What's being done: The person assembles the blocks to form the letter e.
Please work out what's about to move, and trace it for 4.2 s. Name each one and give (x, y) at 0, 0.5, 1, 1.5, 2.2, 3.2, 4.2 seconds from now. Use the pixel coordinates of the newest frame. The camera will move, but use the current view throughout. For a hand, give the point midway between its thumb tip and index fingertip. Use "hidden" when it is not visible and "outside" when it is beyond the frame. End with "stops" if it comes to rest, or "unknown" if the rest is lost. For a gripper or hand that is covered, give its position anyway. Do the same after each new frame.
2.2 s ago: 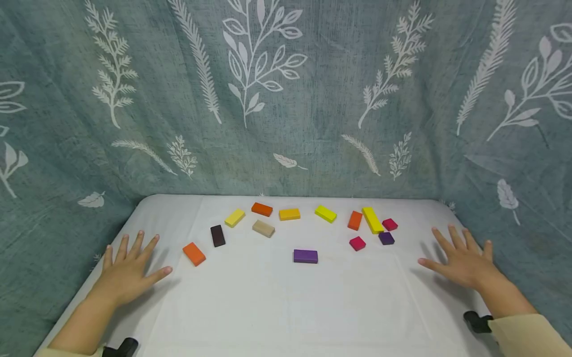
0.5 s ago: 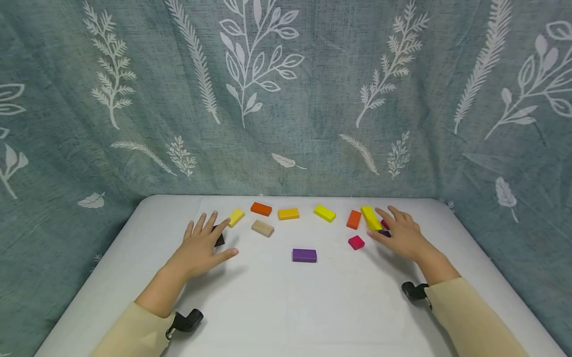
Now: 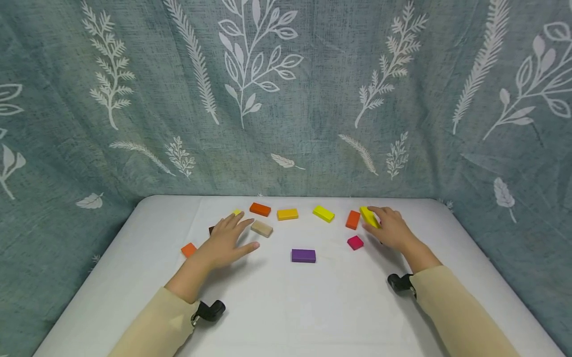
natural wood block: (261, 228) (262, 229) (263, 230) (264, 231) (267, 237) (279, 241) (282, 242)
long yellow block: (369, 217) (369, 217) (368, 218) (368, 218) (369, 217) (320, 236) (314, 242)
left hand: (263, 229) (273, 222) (274, 225) (273, 227) (274, 232) (285, 237) (285, 238)
right hand: (370, 215) (369, 215) (374, 218) (374, 219) (373, 216) (329, 234) (326, 240)

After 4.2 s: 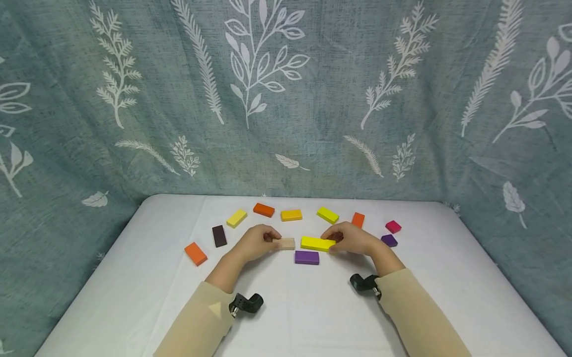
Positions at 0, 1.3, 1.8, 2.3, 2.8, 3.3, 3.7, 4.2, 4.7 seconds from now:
right hand: (330, 242) (325, 241) (327, 240) (327, 240) (327, 240) (331, 235) (338, 214) (335, 213) (335, 220)

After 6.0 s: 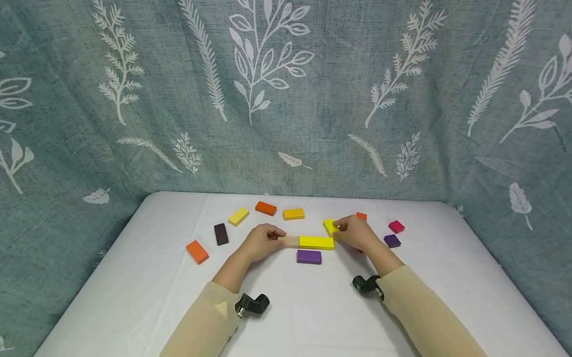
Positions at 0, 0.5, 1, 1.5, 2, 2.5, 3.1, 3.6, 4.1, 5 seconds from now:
orange block: (361, 216) (361, 216) (361, 216) (361, 216) (361, 216) (360, 221) (359, 222) (348, 216) (324, 217) (317, 215)
right hand: (338, 227) (338, 227) (339, 226) (354, 212) (363, 215) (362, 217) (360, 219) (350, 214) (327, 215) (319, 212)

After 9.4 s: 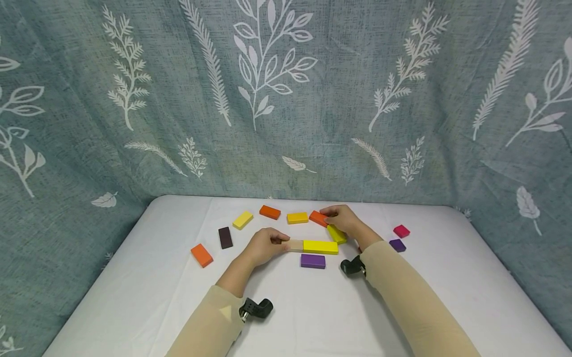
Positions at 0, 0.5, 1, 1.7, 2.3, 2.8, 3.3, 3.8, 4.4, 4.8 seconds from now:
right hand: (328, 215) (325, 208) (311, 208) stops

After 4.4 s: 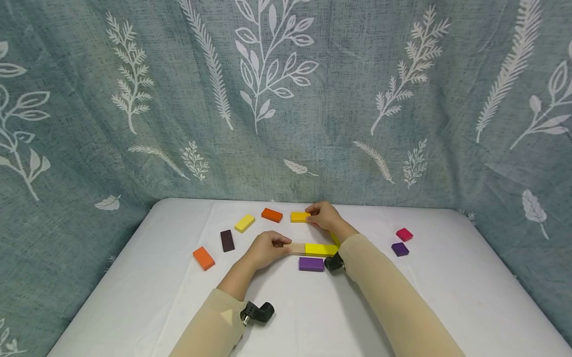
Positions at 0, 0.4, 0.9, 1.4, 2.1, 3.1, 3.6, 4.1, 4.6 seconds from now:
left hand: (298, 244) (298, 244) (298, 244) (298, 243) (298, 243) (298, 243) (298, 243) (286, 224) (283, 211)
right hand: (312, 214) (312, 214) (312, 214) (313, 211) (313, 231) (309, 245) stops

